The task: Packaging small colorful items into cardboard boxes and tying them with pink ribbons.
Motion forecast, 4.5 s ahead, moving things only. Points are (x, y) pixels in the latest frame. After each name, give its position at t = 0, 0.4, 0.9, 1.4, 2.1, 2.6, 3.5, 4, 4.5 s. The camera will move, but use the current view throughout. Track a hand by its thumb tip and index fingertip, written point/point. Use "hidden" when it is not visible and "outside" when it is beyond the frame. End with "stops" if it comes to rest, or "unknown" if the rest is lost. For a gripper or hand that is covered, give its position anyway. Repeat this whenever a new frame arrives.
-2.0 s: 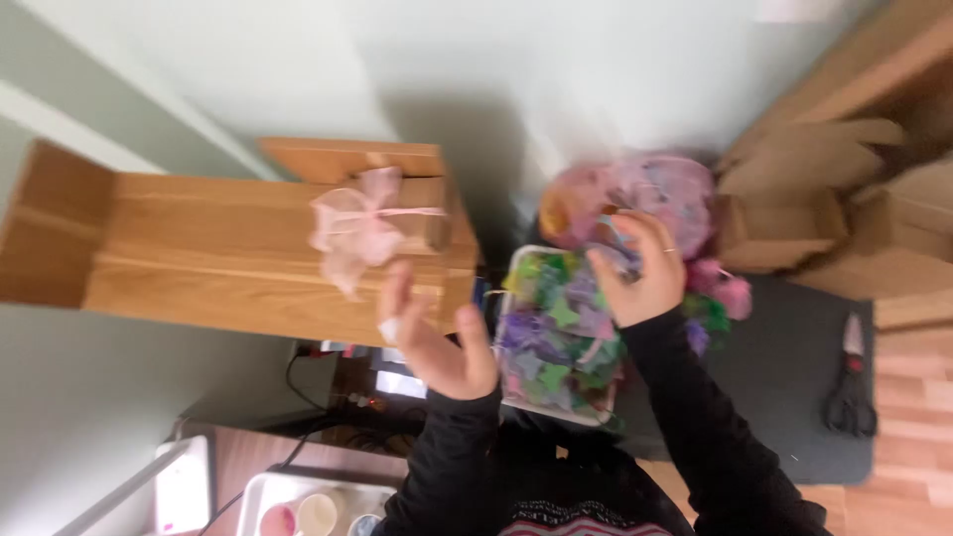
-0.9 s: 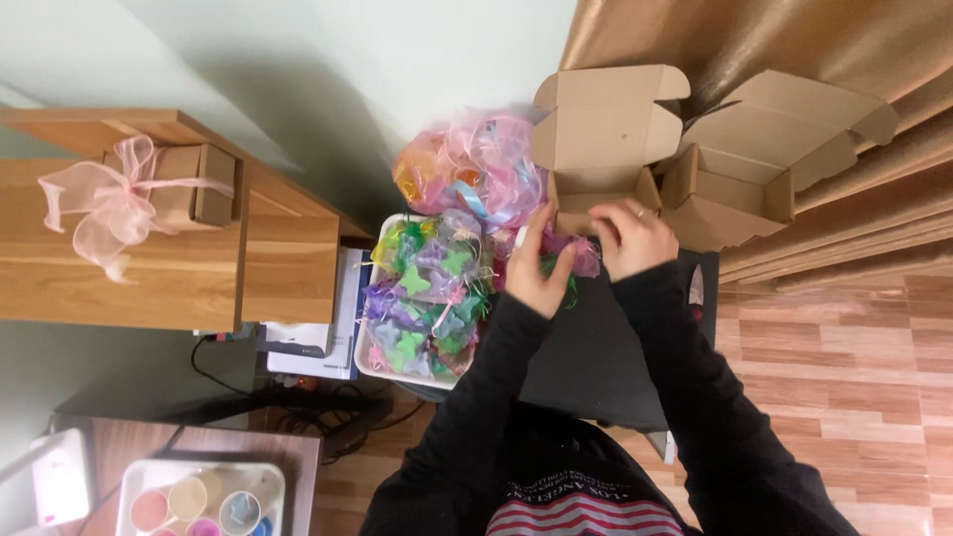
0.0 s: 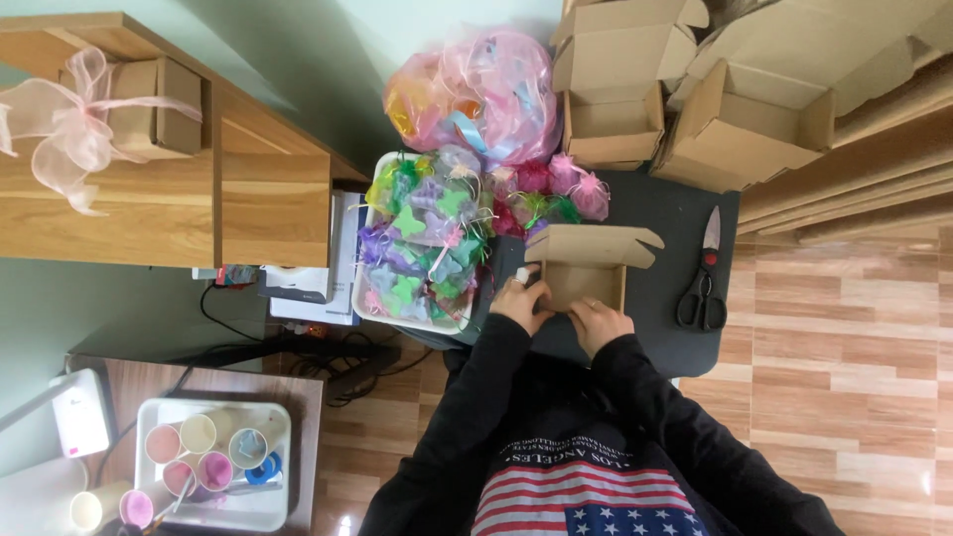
gray mesh pouch with butterflies: (447, 201) (447, 201) (439, 201) (438, 206) (564, 299) (571, 279) stops
pale pink mesh pouch with butterflies: (423, 226) (423, 226) (423, 226) (423, 226) (423, 226) (423, 226) (423, 226) (423, 226) (405, 218)
left hand: (550, 317)/(545, 298) (534, 309)/(533, 288) (411, 214)/(394, 186) (408, 219)/(399, 188) (536, 307)/(531, 288) (553, 290)/(544, 293) (584, 310)/(579, 292) (483, 262)/(480, 248) (379, 255)/(364, 217)
right hand: (570, 313)/(571, 308) (560, 313)/(562, 301) (435, 226)/(447, 189) (423, 223)/(438, 185) (562, 317)/(585, 294) (582, 299)/(587, 291) (597, 308)/(593, 296) (497, 275)/(491, 257) (424, 244)/(416, 217)

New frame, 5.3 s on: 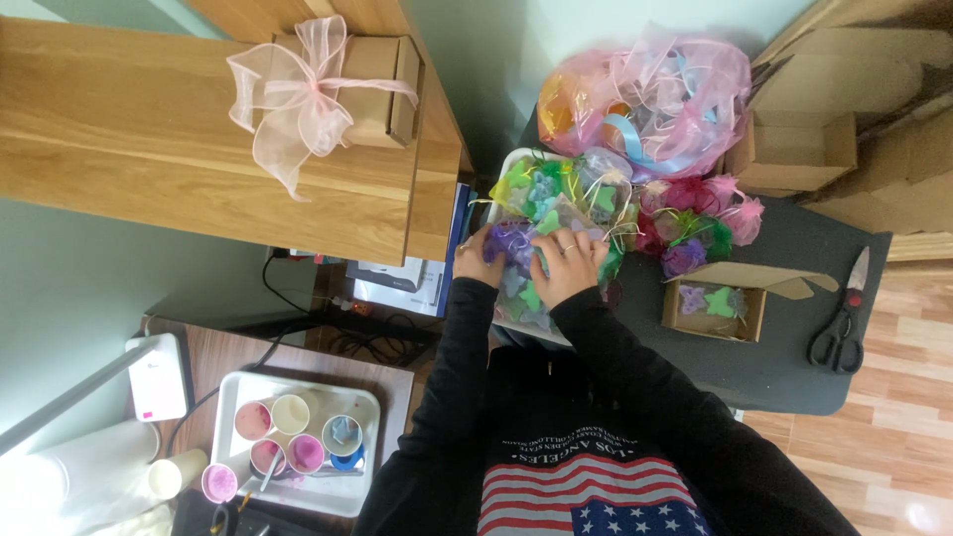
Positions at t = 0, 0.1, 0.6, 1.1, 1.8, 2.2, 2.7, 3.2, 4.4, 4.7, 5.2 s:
small cardboard box: (715, 305) (715, 305) (715, 305) (715, 305) (715, 305) (711, 306) (726, 307) (723, 304) (730, 302) (737, 305) (724, 299)
purple mesh pouch with butterflies: (512, 241) (512, 240) (513, 242) (517, 238) (703, 328) (716, 323) (725, 317) (713, 314) (718, 308) (728, 312) (703, 304)
pale pink mesh pouch with butterflies: (563, 222) (562, 221) (575, 225) (580, 234) stops
left hand: (502, 253)/(489, 225) (505, 254)/(491, 230) (508, 253)/(492, 226) (501, 243)/(490, 215) (684, 337)/(681, 311) (690, 325)/(690, 310) (701, 322)/(699, 295) (684, 323)/(694, 292) (705, 329)/(702, 292) (729, 350)/(743, 317) (716, 361)/(724, 337)
right hand: (535, 257)/(534, 245) (535, 255)/(535, 243) (526, 259)/(521, 235) (538, 259)/(542, 225) (724, 337)/(725, 319) (736, 330)/(741, 316) (751, 329)/(753, 313) (706, 324)/(704, 305) (712, 317)/(715, 285) (747, 307)/(732, 286) (699, 301)/(689, 291)

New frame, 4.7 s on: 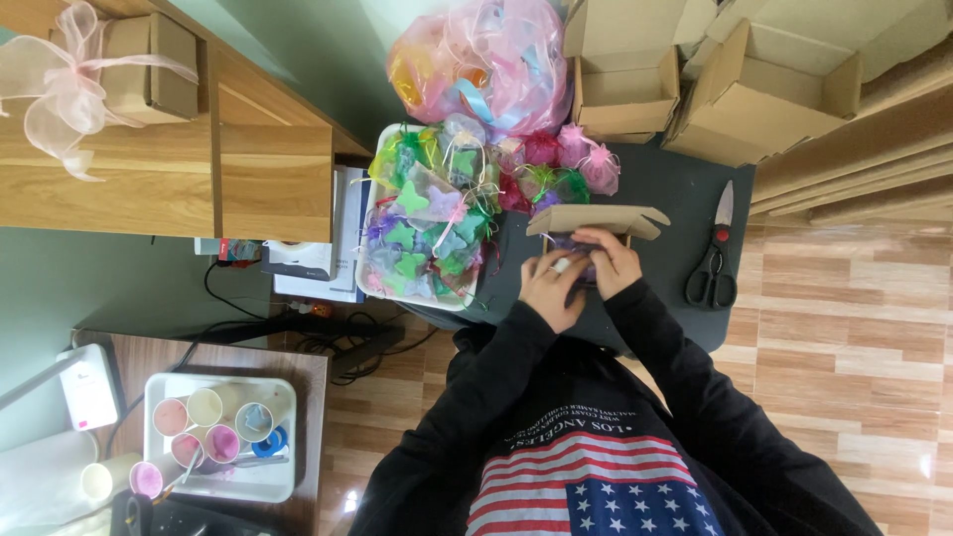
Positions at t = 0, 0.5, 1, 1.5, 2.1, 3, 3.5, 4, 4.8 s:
small cardboard box: (585, 250) (586, 247) (581, 245) (586, 251) (586, 255) (588, 258) (607, 268) (629, 256) (618, 258)
purple mesh pouch with butterflies: (576, 258) (566, 254) (572, 258) (583, 259) (584, 260) (586, 274) (602, 267) (620, 254) (607, 256)
left hand: (578, 294)/(586, 260) (583, 309)/(589, 285) (565, 272)/(565, 241) (540, 254)/(530, 240) (553, 268)/(543, 233) (561, 287)/(555, 247) (584, 295)/(551, 258) (600, 288)/(567, 214) (599, 293)/(560, 219)
right hand: (597, 251)/(581, 232) (561, 252)/(555, 244) (584, 259)/(585, 246) (676, 247)/(672, 236) (631, 254)/(633, 230) (629, 269)/(629, 242) (663, 259)/(659, 231) (698, 248)/(690, 216) (672, 245)/(673, 213)

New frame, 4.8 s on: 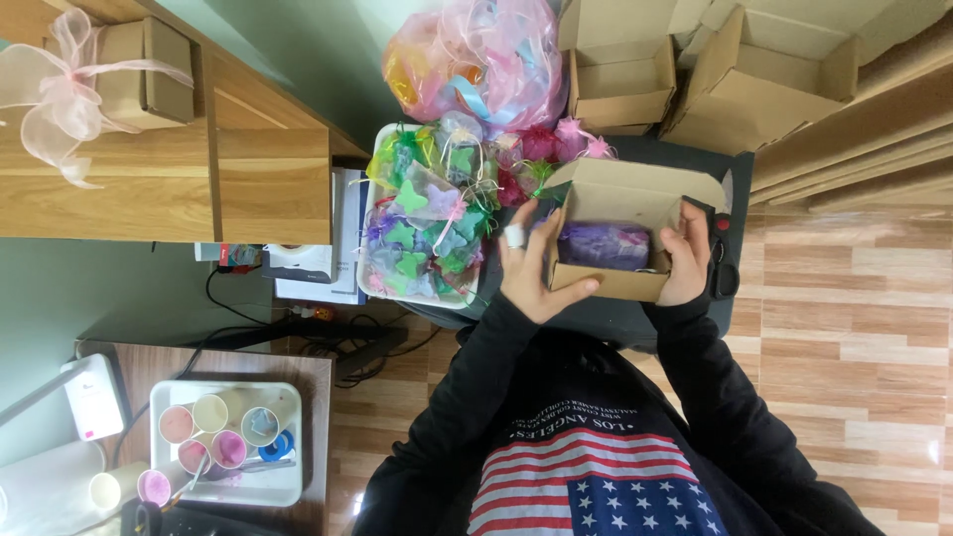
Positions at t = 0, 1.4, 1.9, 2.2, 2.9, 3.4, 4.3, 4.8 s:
small cardboard box: (615, 247) (598, 260) (597, 272) (595, 259) (589, 258) (598, 262) (627, 260) (618, 258)
left hand: (597, 283)/(556, 209) (583, 303)/(546, 226) (594, 312)/(556, 241) (595, 298)/(529, 207) (584, 293)/(527, 210) (526, 267)/(537, 225) (566, 269)/(562, 225) (546, 260)/(552, 233)
right hand: (670, 233)/(669, 200) (606, 307)/(646, 221) (601, 312)/(631, 243) (607, 294)/(663, 203) (636, 271)/(668, 208) (648, 271)/(679, 206) (701, 246)/(712, 206) (685, 239)/(695, 202)

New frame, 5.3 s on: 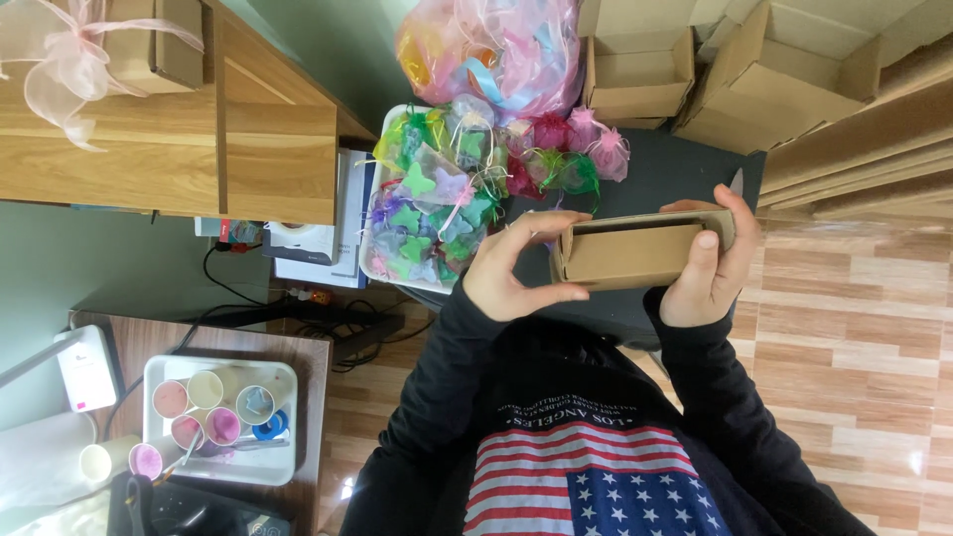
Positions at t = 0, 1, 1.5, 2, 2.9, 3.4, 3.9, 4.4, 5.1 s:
small cardboard box: (636, 252) (606, 265) (600, 265) (607, 262) (603, 254) (605, 256) (592, 262) (604, 267) (608, 254)
left hand: (581, 299)/(573, 221) (591, 295)/(552, 242) (582, 289)/(544, 236) (602, 300)/(570, 252) (606, 295)/(571, 260) (605, 294)/(569, 258) (581, 285)/(541, 234) (591, 274)/(556, 233) (612, 300)/(572, 263)
right hand: (709, 234)/(721, 197) (711, 247)/(670, 190) (700, 224)/(651, 205) (701, 214)/(657, 198) (687, 227)/(664, 198) (693, 227)/(670, 201) (678, 246)/(669, 216) (642, 283)/(684, 247) (654, 235)/(631, 222)

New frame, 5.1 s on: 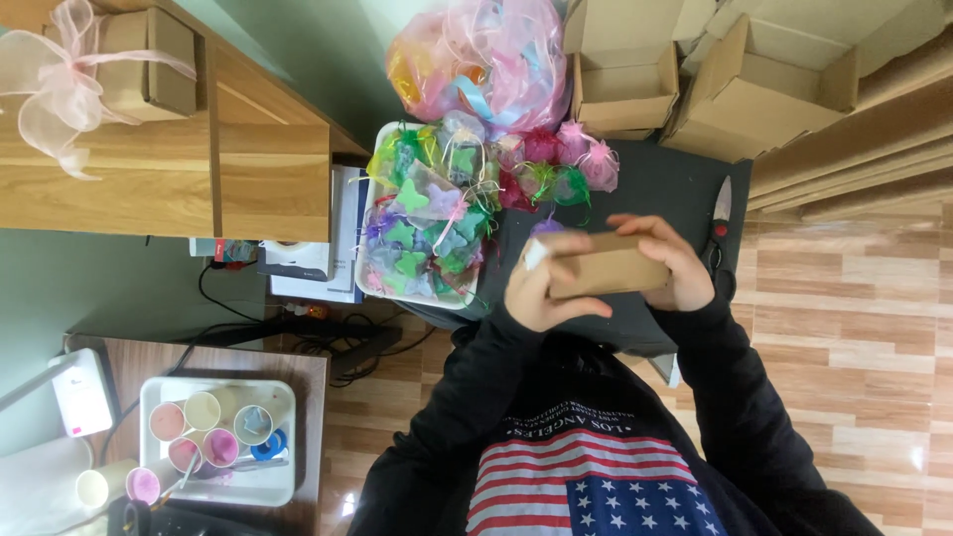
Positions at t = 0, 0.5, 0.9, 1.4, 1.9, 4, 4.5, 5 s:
small cardboard box: (603, 265) (599, 267) (603, 284) (586, 275) (583, 260) stops
small round purple pouch: (546, 229) (546, 229) (546, 229) (529, 219) (534, 205) stops
sheer pink ribbon: hidden hidden hidden hidden hidden (678, 97) (625, 200) (624, 201)
left hand: (609, 310)/(568, 274) (587, 286)/(569, 238) (597, 296)/(569, 272) (543, 237)/(526, 239) (511, 204)/(499, 184) (465, 97)/(469, 68) (612, 238)/(620, 221) (521, 214)/(533, 222)
right hand: (648, 244)/(625, 230) (636, 241)/(639, 232) (622, 252)/(637, 247) (594, 254)/(634, 238) (548, 199)/(552, 177) outside (640, 235)/(677, 156) (708, 210)/(700, 220)

